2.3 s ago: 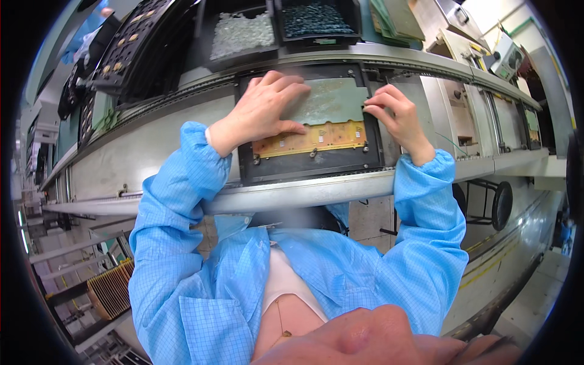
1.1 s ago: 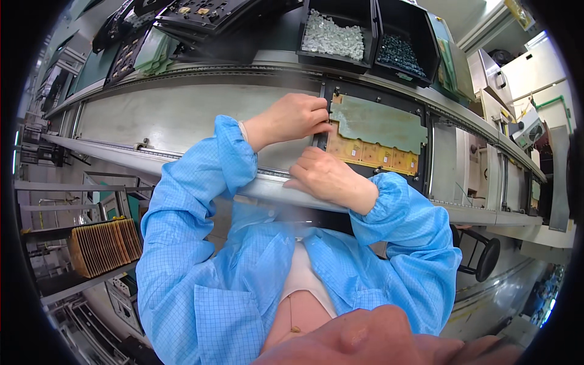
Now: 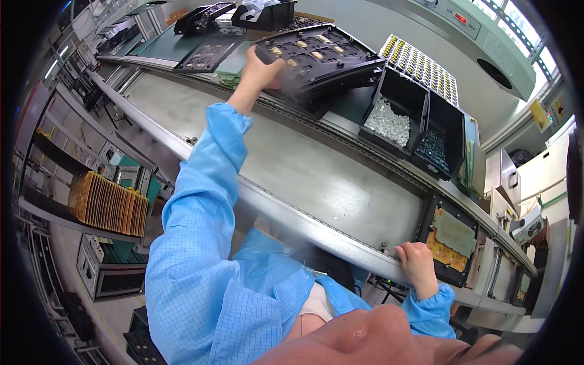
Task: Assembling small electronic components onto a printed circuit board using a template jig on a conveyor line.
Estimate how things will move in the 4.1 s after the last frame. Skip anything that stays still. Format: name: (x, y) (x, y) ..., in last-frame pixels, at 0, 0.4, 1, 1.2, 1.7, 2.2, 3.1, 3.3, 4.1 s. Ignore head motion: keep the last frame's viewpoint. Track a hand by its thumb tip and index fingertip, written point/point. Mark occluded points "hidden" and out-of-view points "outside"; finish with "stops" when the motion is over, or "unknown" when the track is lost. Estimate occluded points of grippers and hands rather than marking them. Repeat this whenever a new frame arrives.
black jig tray: (315, 55) (274, 117) (349, 190) (350, 192) (357, 194) stops
yellow circuit board panel: hidden hidden hidden hidden hidden (92, 183) (378, 181) (378, 173) (355, 189)
left hand: (278, 63)/(254, 47) (207, 130)/(200, 102) (303, 173)/(307, 153) (307, 171)/(312, 153) (164, 139)/(148, 126) (101, 197)/(97, 187) (334, 164)/(349, 144) (354, 145)/(361, 137) (337, 162)/(348, 152)
right hand: (397, 249)/(403, 251) (403, 231)/(402, 229) (397, 211)/(398, 205) (397, 214)/(399, 207) (442, 205)/(445, 197) (422, 186)/(419, 177) (401, 202)/(405, 189) (402, 206)/(407, 195) (386, 227)/(389, 220)

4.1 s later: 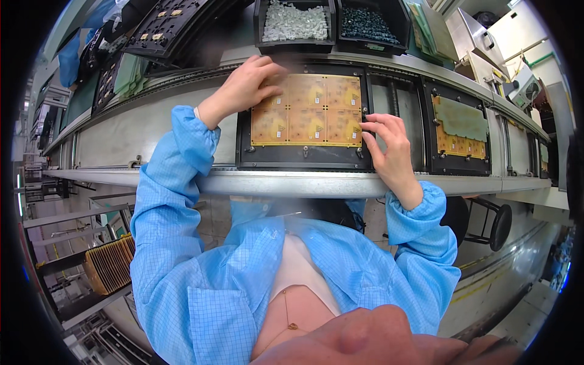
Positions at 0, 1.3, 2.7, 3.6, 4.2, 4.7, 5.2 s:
yellow circuit board panel: (307, 110) (291, 107) stops
left hand: (278, 90)/(284, 73) (250, 142)/(252, 136) (325, 137)/(316, 132) (277, 76)/(282, 76) (278, 115)/(277, 102) (281, 113)/(268, 108) (286, 39)/(286, 36)
right hand: (368, 134)/(367, 125) (384, 149)/(377, 139) (378, 79)/(385, 81) (327, 70)/(328, 67) (375, 91)/(371, 79) (387, 121)/(389, 109) (373, 116)/(378, 110)

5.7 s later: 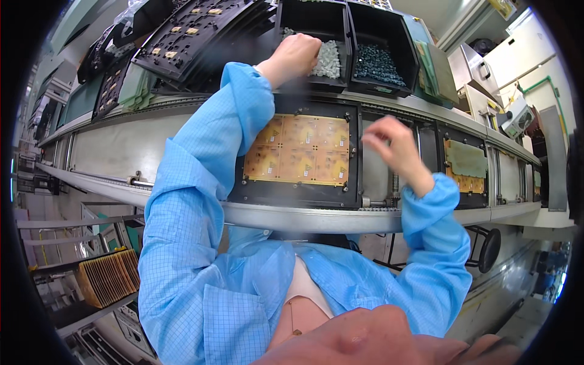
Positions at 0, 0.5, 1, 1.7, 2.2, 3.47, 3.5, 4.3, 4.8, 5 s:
small white connector: hidden (321, 59) (346, 117) (353, 121) (360, 125) stops
small white connector: hidden hidden hidden hidden hidden (311, 70) (310, 70) (300, 81) (329, 120) (337, 125)
small dark blue component: hidden hidden (367, 52) (383, 99) (385, 124) (355, 126) (355, 126) (357, 126) (366, 131) (366, 131)
left hand: (312, 56)/(310, 54) (317, 62)/(317, 55) (341, 115)/(338, 110) (345, 118)/(341, 116) (324, 68)/(321, 64) (314, 67)/(316, 64) (312, 68)/(315, 65) (303, 80)/(305, 78) (323, 117)/(330, 114) (330, 124)/(336, 122)
right hand: (370, 136)/(371, 131) (364, 61)/(367, 61) (364, 51)/(369, 48) (381, 96)/(383, 93) (385, 124)/(381, 119) (368, 127)/(364, 122) (368, 127)/(364, 122) (372, 128)/(367, 123) (375, 70)/(372, 68) (371, 65)/(369, 62)

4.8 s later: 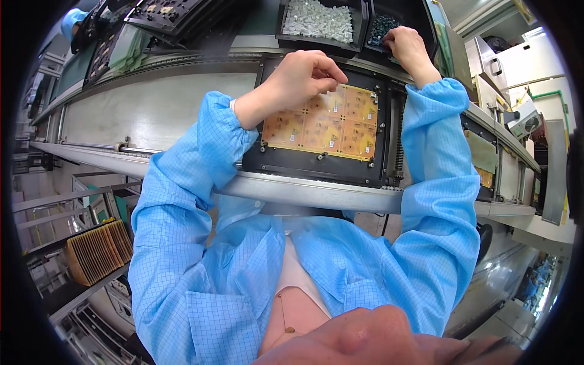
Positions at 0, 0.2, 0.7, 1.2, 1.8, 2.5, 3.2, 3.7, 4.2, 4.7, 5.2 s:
small white connector: (343, 85) (352, 92) (379, 125) stops
small white connector: hidden hidden hidden hidden hidden (338, 46) (322, 79) (321, 80) (322, 83) (315, 86) (307, 92)
small dark blue component: hidden (387, 34) (407, 65) (412, 100) (394, 140) (397, 142) (379, 132) (376, 131) (376, 131) (375, 128) (373, 125)
left hand: (333, 83)/(341, 80) (341, 91)/(348, 89) (369, 120)/(373, 116) (369, 121)/(372, 118) (327, 30)/(327, 27) (335, 44)/(330, 39) (320, 80)/(315, 75) (319, 82)/(315, 76) (320, 85)/(315, 79) (314, 91)/(308, 84) (307, 96)/(301, 91)
right hand: (391, 41)/(387, 39) (387, 36)/(384, 33) (402, 63)/(397, 57) (403, 94)/(399, 87) (397, 136)/(388, 131) (399, 144)/(395, 135) (394, 138)/(393, 127) (391, 137)/(392, 127) (396, 137)/(398, 129) (400, 139)/(401, 132) (400, 141)/(400, 135)

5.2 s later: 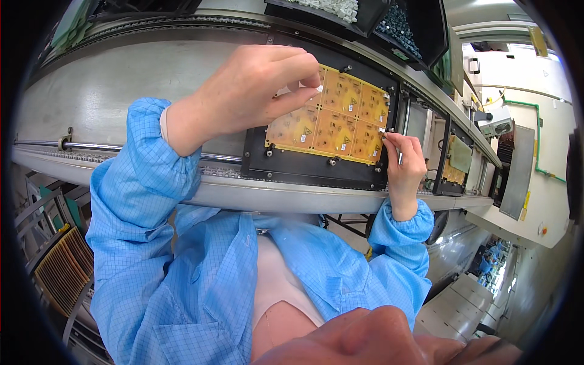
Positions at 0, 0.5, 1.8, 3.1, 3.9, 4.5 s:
small white connector: (320, 89) (314, 92) (299, 84) (333, 75) stops
small dark blue component: (383, 135) (381, 136) (362, 133) stops
small dark blue component: hidden hidden (375, 25) (364, 82) (352, 85) (341, 78)
left hand: (313, 90)/(307, 83) (302, 94)/(301, 85) (288, 86)/(288, 79) (311, 1)/outside (301, 67)/(304, 61) (295, 64)/(294, 58)
right hand: (389, 140)/(392, 135) (384, 140)/(388, 135) (373, 28)/(374, 23) (371, 86)/(364, 75) (359, 87)/(348, 77) (348, 80)/(352, 78)

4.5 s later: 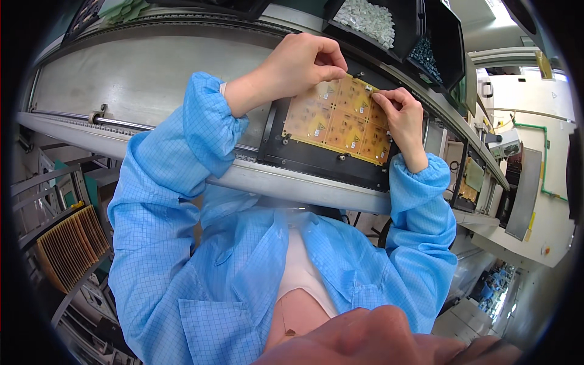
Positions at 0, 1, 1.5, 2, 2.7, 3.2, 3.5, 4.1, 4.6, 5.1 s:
small white connector: (347, 75) (339, 78) (352, 102) (366, 121) stops
small white connector: hidden hidden hidden hidden hidden hidden hidden (341, 47) (335, 53) (334, 59)
small dark blue component: hidden hidden (403, 47) (404, 76) (399, 97) (395, 116) (386, 125) (367, 126) (369, 127) (372, 127)
left hand: (341, 76)/(339, 71) (332, 75)/(331, 75) (341, 101)/(339, 97) (356, 114)/(353, 110) (353, 115)/(347, 109) (343, 17)/(340, 16) (337, 15)/(330, 17) (339, 48)/(333, 42) (331, 52)/(327, 50) (331, 58)/(331, 56)
right hand: (377, 95)/(380, 93) (392, 85)/(395, 83) (406, 49)/(404, 43) (412, 80)/(407, 72) (404, 104)/(400, 95) (402, 120)/(395, 110) (392, 129)/(388, 118) (373, 128)/(377, 122) (371, 128)/(378, 123) (377, 130)/(378, 123)

